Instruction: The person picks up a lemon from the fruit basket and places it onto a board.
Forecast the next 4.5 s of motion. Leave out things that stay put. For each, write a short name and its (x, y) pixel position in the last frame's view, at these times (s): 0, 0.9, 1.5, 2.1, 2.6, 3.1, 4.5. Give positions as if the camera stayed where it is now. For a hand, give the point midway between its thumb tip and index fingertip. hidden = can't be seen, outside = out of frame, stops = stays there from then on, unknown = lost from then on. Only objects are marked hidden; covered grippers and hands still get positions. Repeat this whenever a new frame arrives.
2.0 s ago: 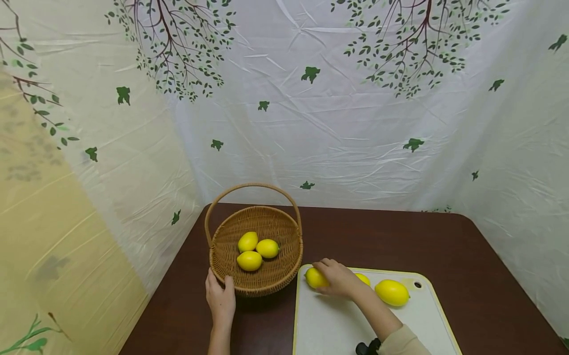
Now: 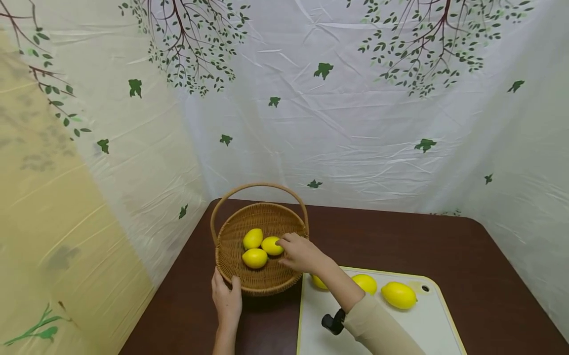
yellow lemon: (273, 246) (269, 245) (273, 256) (273, 260) (276, 264) (276, 259) (306, 248)
right hand: (287, 252) (279, 251) (281, 254) (280, 261) (284, 264) (284, 260) (312, 247)

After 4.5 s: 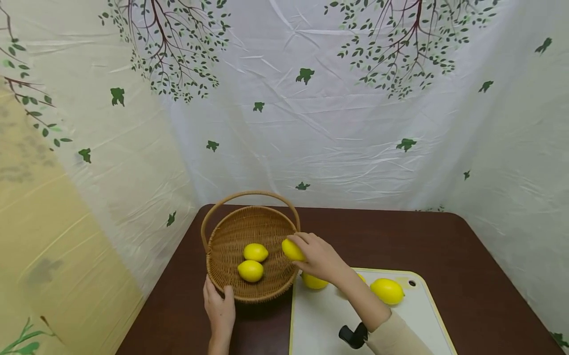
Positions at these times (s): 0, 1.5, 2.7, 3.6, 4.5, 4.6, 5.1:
yellow lemon: (293, 249) (383, 299) (394, 323) (396, 323) stops
right hand: (299, 248) (387, 296) (397, 319) (392, 312) (342, 273) (335, 269) (297, 263)

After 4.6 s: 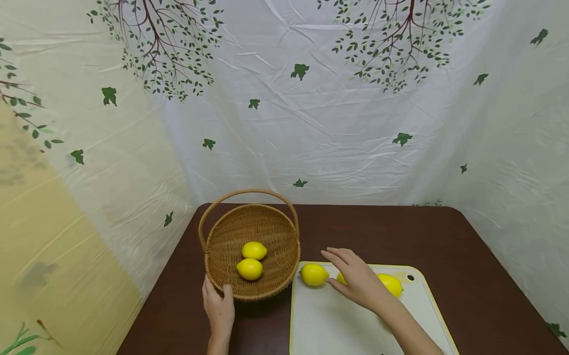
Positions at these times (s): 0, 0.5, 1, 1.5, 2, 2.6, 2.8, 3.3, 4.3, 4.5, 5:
yellow lemon: (250, 268) (250, 268) (250, 268) (250, 268) (246, 270) (249, 270) (251, 271) (258, 277) (261, 267) (267, 262) (301, 251)
right hand: (333, 264) (294, 259) (273, 262) (267, 259) (254, 273) (258, 272) (261, 273) (266, 277) (268, 265) (274, 262) (306, 250)

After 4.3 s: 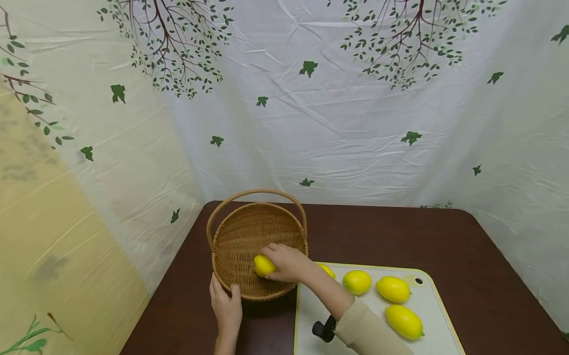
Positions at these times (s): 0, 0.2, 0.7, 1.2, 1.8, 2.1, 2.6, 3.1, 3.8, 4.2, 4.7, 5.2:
yellow lemon: (266, 264) (272, 260) (307, 249) (343, 266) (362, 289) (365, 302) (364, 309) (365, 309) (366, 308) (361, 297) stops
right hand: (273, 263) (279, 259) (312, 249) (346, 266) (366, 287) (368, 299) (366, 306) (366, 305) (365, 303) (361, 298) (349, 286) (336, 273)

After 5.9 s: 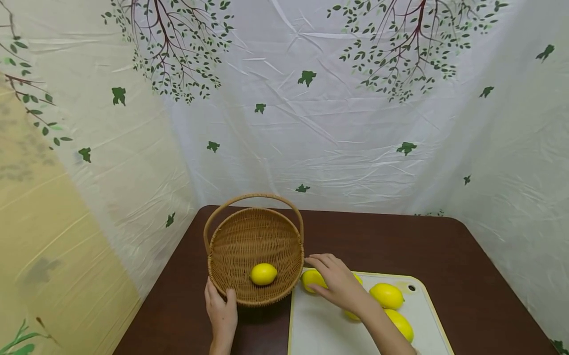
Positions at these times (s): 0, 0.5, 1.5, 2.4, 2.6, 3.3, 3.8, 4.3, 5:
right hand: (315, 270) (290, 266) (274, 272) (269, 275) (269, 276) (271, 275) (271, 278) (272, 275) (274, 273)

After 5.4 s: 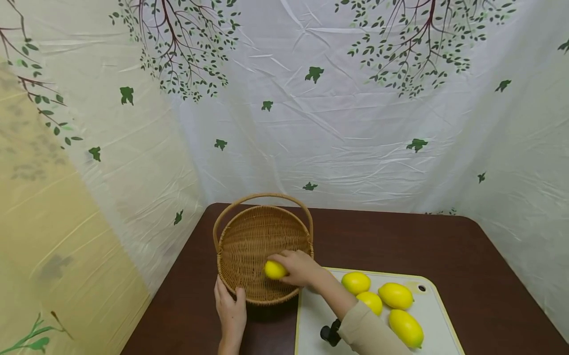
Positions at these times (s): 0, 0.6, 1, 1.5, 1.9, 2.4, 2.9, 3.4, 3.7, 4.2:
yellow lemon: (276, 269) (285, 265) (293, 263) (306, 264) (321, 269) (332, 285) (334, 306) (331, 319) stops
right hand: (284, 267) (293, 264) (300, 261) (313, 263) (328, 268) (339, 283) (342, 304) (338, 315) stops

